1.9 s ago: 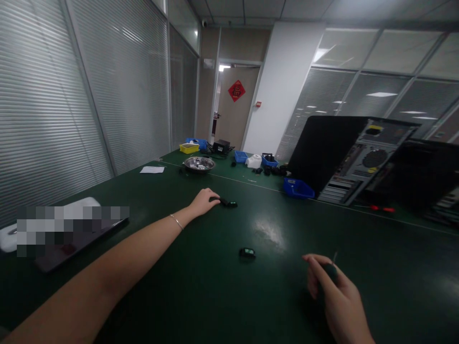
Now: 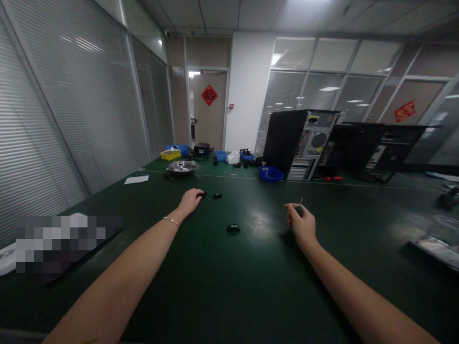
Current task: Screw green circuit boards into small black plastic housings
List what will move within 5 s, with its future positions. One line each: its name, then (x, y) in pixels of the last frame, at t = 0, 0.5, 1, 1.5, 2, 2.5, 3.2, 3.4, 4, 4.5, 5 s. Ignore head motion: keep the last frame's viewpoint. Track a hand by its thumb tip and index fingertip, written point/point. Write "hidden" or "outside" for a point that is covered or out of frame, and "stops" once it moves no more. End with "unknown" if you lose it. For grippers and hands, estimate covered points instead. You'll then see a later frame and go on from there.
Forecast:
green-handled screwdriver: hidden (302, 210) (280, 213) (255, 216) (216, 185) (214, 185) (255, 221) (255, 224) stops
small black plastic housing: (202, 194) (205, 193) (205, 193) (205, 193) (205, 193) (207, 188) (241, 225) (239, 227) stops
small green circuit board: hidden (194, 191) hidden hidden hidden hidden (234, 220) (232, 218) (235, 219) (236, 222) (236, 223)

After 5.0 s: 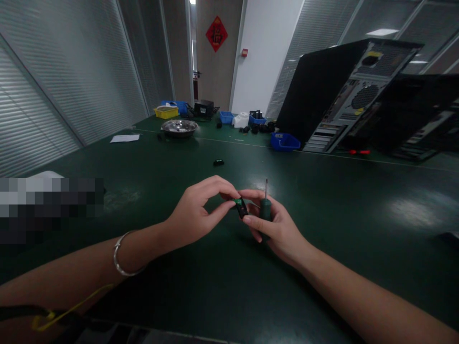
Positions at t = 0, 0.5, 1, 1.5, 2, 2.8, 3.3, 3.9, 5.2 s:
green-handled screwdriver: (265, 207) (264, 209) (262, 210) (250, 223) (252, 220) (258, 212) (258, 211) (258, 216) (253, 225)
small black plastic housing: (242, 208) (241, 210) (240, 213) (228, 235) (231, 234) stops
small green circuit board: (239, 203) (238, 203) (238, 206) hidden hidden (236, 217) (238, 215) (238, 227) hidden
left hand: (233, 203)/(240, 200) (230, 203)/(239, 207) (228, 202)/(235, 205) (229, 223)/(236, 230) (230, 225)/(235, 231) (233, 218)/(237, 220) (235, 234)/(237, 217) stops
right hand: (242, 218)/(240, 196) (241, 219)/(238, 197) (241, 222)/(236, 200) (235, 234)/(230, 225) (238, 227)/(230, 221) (237, 217)/(237, 213) (239, 214)/(235, 210) (240, 230)/(234, 224) (240, 233)/(227, 228)

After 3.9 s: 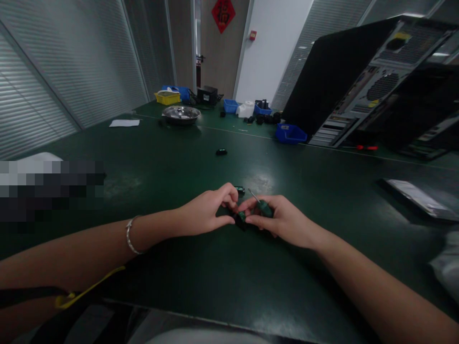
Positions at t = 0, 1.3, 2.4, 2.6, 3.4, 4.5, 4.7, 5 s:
green-handled screwdriver: (264, 206) (258, 214) (256, 218) (257, 217) (256, 219) (255, 222) (255, 222) (265, 212)
right hand: (244, 219)/(238, 213) (244, 222)/(231, 217) (243, 227)/(231, 221) (245, 227)/(230, 220) (245, 226)/(229, 220) (246, 226)/(233, 222) (246, 226)/(232, 221) (251, 218)/(240, 217)

